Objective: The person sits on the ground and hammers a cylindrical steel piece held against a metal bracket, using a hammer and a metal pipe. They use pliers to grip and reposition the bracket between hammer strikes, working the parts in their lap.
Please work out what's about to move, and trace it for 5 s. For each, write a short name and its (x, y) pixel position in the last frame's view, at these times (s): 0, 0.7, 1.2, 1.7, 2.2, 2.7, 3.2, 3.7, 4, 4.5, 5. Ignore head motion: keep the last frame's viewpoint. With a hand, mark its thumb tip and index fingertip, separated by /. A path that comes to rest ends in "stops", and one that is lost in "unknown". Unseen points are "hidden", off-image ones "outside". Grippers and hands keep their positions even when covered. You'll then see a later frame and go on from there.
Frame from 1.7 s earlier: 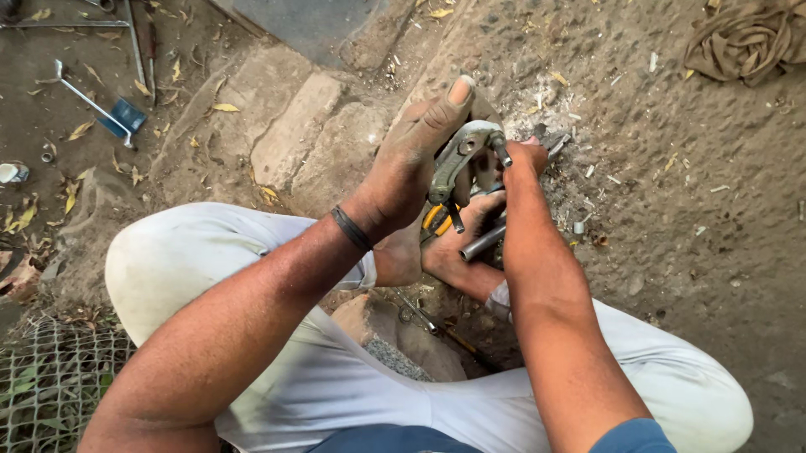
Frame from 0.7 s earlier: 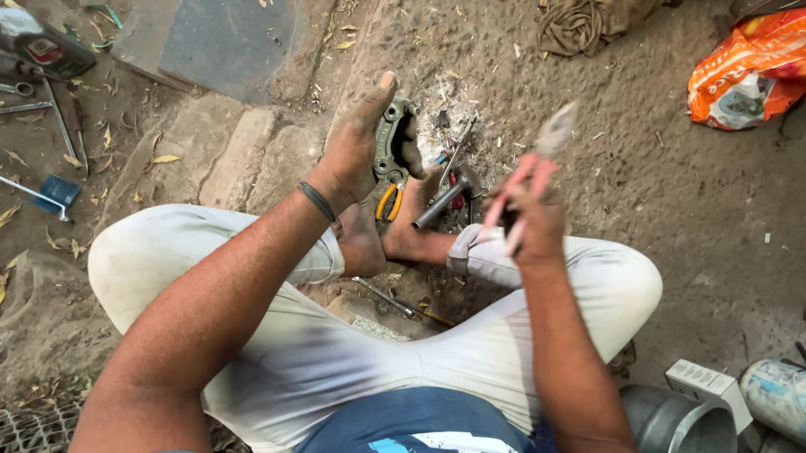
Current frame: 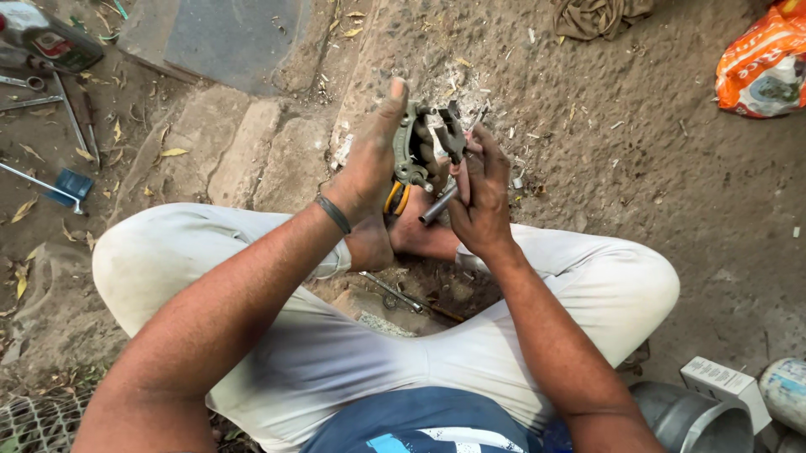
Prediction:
grey metal bracket: (407, 145) (408, 149) (423, 141) (425, 151) (415, 137) (431, 142) (426, 152) (419, 142) (423, 147) (429, 155) (394, 152)
red-handled pliers: (456, 141) (465, 143) (468, 158) (464, 165) (452, 153) (456, 158) (451, 161) (447, 161) (448, 163) (447, 162) (448, 154)
left hand: (395, 87)/(431, 119) (403, 96)/(402, 142) (454, 165)/(443, 138) (448, 177)/(441, 159) (453, 165)/(441, 142) (461, 170)/(445, 147) (456, 179)/(433, 159) (450, 167)/(440, 156) (460, 172)/(450, 161) (476, 176)/(449, 166) (410, 119)/(405, 151)
right hand: (457, 186)/(456, 146) (468, 182)/(468, 136) (456, 180)/(467, 176) (451, 191)/(458, 187) (444, 186)/(452, 170) (428, 197)/(448, 161) (429, 192)/(442, 154) (436, 183)/(448, 180) (437, 185)/(450, 194) (441, 190)/(451, 195) (446, 176)/(458, 173)

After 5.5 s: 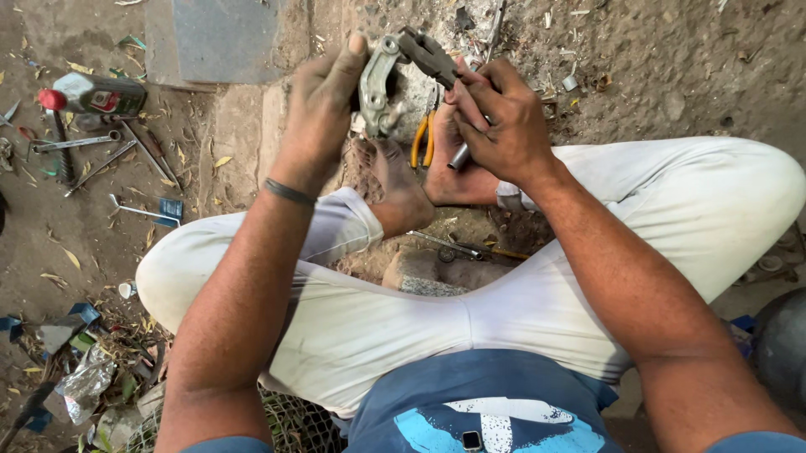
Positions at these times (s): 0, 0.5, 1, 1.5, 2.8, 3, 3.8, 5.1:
grey metal bracket: (377, 86) (419, 30) (426, 7) (402, 41) hidden hidden hidden hidden
red-handled pliers: (450, 76) (460, 85) (436, 103) (398, 147) (535, 75) (538, 73) (526, 88) (526, 88)
steel-handled hammer: (460, 156) (460, 156) (460, 156) (460, 156) (460, 156) (460, 156) (492, 121) (493, 118)
left hand: (351, 39)/(384, 65) (376, 58)/(360, 56) (416, 89)/(394, 46) (414, 59)/(397, 28) (411, 81)/(410, 77) (406, 89)/(407, 93) (424, 75)/(424, 61) unknown
right hand: (456, 110)/(460, 96) (451, 132)/(445, 121) (443, 145)/(439, 145) (452, 167)/(442, 169) (526, 107)/(537, 111) (530, 111)/(541, 117) (478, 164)/(480, 140) (475, 149)/(493, 139)

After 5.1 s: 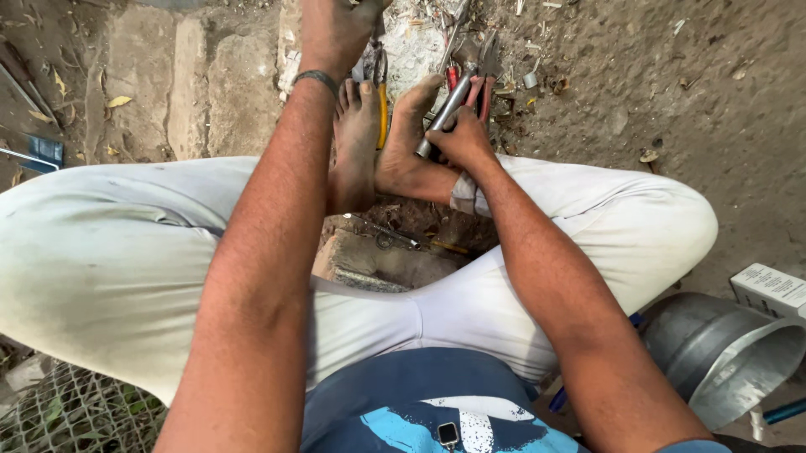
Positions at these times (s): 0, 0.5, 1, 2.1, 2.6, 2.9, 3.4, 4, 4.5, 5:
steel-handled hammer: (450, 106) (452, 105) (455, 103) (393, 89) (444, 171) (443, 151) (385, 103) (472, 271) (450, 148) (459, 127)
cylindrical steel punch: hidden hidden (376, 23) hidden (357, 37) (369, 44) (369, 47) (394, 51) (334, 21) (360, 33)
right hand: (426, 133)/(446, 124) (420, 126)/(443, 114) (419, 127)/(447, 111) (403, 129)/(418, 129) (457, 136)/(472, 154) (446, 136)/(469, 160) (407, 122)/(419, 122) (471, 91)/(490, 104) (453, 149)/(469, 164) (457, 144)/(469, 157)

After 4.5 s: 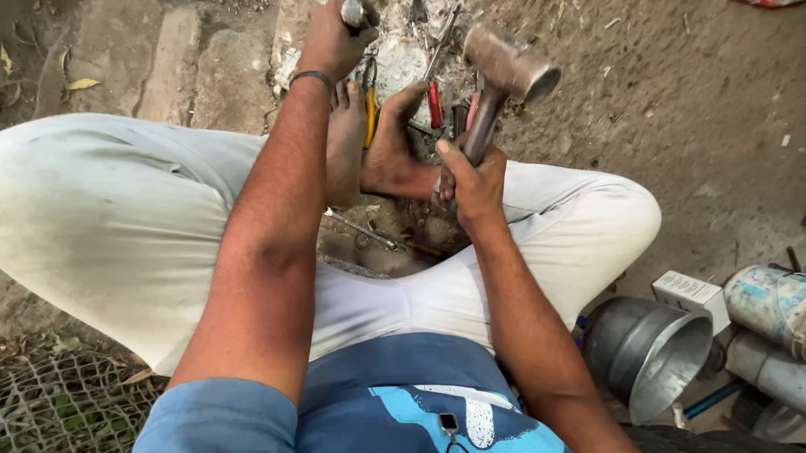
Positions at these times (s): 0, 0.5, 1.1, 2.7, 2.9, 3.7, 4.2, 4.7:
grey metal bracket: hidden hidden hidden hidden (373, 25) (350, 65) (364, 46) hidden
steel-handled hammer: (495, 91) (484, 87) hidden (439, 123) (439, 116) (427, 116) stops
cylindrical steel punch: (355, 14) (369, 31) (400, 47) hidden outside (332, 43) (340, 45) (332, 31)
left hand: (385, 24)/(377, 10) (384, 44)/(383, 23) (386, 53)/(401, 39) unknown

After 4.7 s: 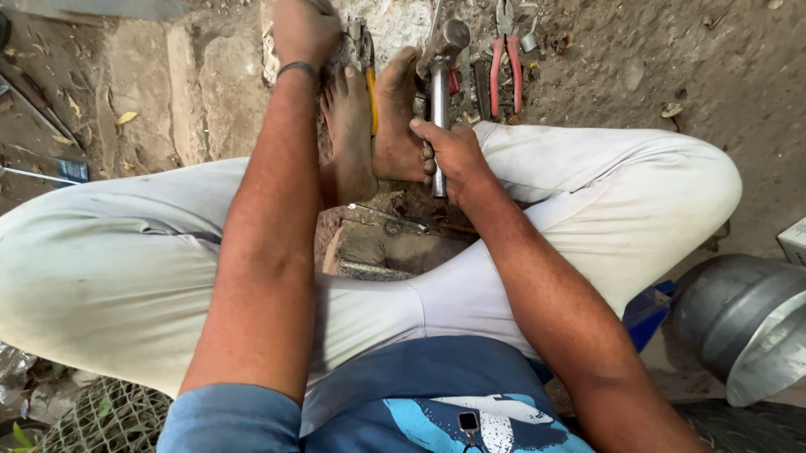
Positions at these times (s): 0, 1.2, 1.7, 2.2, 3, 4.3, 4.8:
cylindrical steel punch: (320, 6) hidden hidden hidden (283, 73) hidden outside

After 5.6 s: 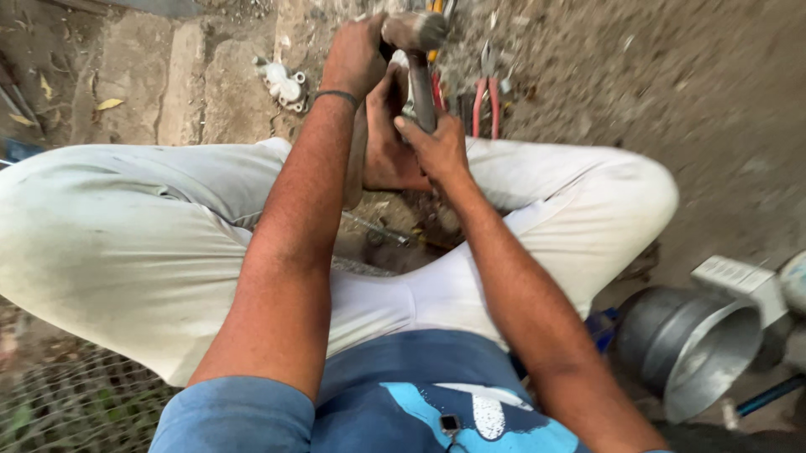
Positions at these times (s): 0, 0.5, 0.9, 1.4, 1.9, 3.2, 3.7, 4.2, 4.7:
grey metal bracket: hidden hidden hidden hidden hidden (352, 78) (354, 66) (357, 62) hidden
steel-handled hammer: (418, 65) (473, 69) (521, 72) (466, 118) (442, 148) (438, 131) stops
cylindrical steel punch: (397, 30) (405, 32) (373, 58) (360, 22) outside (339, 58) (344, 64) (343, 55) hidden
left hand: (398, 43)/(398, 12) (395, 44)/(398, 26) (384, 58)/(383, 46) (385, 12)/(370, 11) outside (354, 71)/(341, 60) (352, 75)/(343, 67) (361, 54)/(347, 50) unknown
right hand: (402, 120)/(418, 137) (664, 83)/(659, 89) (473, 141)/(483, 153) (444, 139)/(451, 154) (433, 175)/(436, 180) (424, 157)/(428, 163) (427, 156)/(428, 159) (429, 150)/(430, 157) (424, 145)/(429, 151)

